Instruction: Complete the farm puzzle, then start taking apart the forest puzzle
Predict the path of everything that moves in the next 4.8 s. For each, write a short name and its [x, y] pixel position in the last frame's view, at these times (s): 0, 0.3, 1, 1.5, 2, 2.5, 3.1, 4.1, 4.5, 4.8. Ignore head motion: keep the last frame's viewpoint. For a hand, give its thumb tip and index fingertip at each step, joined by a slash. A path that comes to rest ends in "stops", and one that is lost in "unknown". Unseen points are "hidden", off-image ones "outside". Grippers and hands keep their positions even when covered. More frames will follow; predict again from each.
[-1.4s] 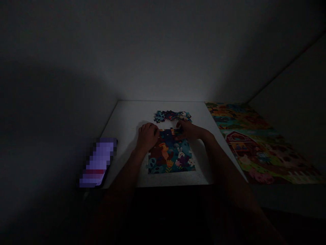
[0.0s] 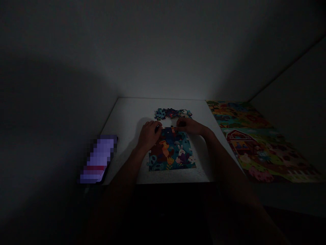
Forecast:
teal puzzle edge piece: [181, 125] [181, 124] [181, 125] [180, 125] [187, 111] [187, 109] hidden hidden hidden hidden
dark reddish puzzle piece: [157, 129] [157, 129] [155, 128] [154, 126] [155, 125] [154, 124] [169, 110] hidden hidden hidden
left hand: [160, 127]/[162, 127] [161, 127]/[163, 126] [159, 125]/[162, 123] [159, 125]/[161, 121] [160, 124]/[161, 123] [155, 120]/[156, 119] [169, 110]/[171, 107] [154, 116]/[157, 113] [145, 134]/[149, 130] [147, 142]/[149, 135]
right hand: [175, 129]/[178, 128] [178, 128]/[178, 128] [179, 127]/[176, 127] [178, 120]/[177, 121] [188, 112]/[190, 106] [187, 113]/[188, 106] [185, 114]/[184, 107] [183, 114]/[181, 109] [183, 114]/[181, 111] [180, 117]/[177, 115]

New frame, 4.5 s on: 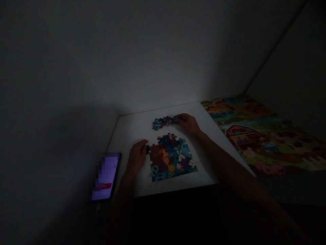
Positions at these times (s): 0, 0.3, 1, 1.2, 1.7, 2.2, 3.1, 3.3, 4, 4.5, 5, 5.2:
dark teal puzzle piece: [148, 149] [147, 151] [147, 151] [147, 150] [147, 148] [146, 145] [155, 122] [159, 117] hidden hidden hidden hidden
left hand: [145, 146]/[149, 142] [148, 153]/[149, 145] [147, 152]/[149, 144] [147, 152]/[149, 144] [147, 150]/[147, 142] [146, 147]/[147, 140] [155, 124]/[156, 118] [159, 118]/[160, 112] [158, 124]/[160, 121] [166, 136]/[167, 135] stops
right hand: [178, 120]/[175, 117] [175, 123]/[172, 122] [172, 130]/[169, 128] [171, 131]/[169, 130] [171, 131]/[170, 132] [171, 133]/[170, 133] [170, 132]/[170, 134] [170, 133]/[170, 134] [170, 132]/[170, 133] [172, 142]/[169, 133] [172, 144]/[172, 136] [172, 143]/[171, 135]

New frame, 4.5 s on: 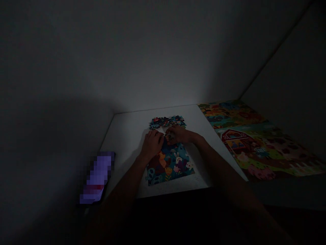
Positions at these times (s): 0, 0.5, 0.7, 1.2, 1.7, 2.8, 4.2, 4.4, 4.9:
blue and orange puzzle piece: [168, 137] [168, 138] [168, 137] [168, 136] [169, 133] [168, 133] hidden [179, 119] [176, 122]
right hand: [168, 144]/[166, 134] [169, 146]/[168, 137] [169, 145]/[168, 136] [169, 140]/[169, 134] [166, 138]/[168, 133] [168, 136]/[169, 134] unknown

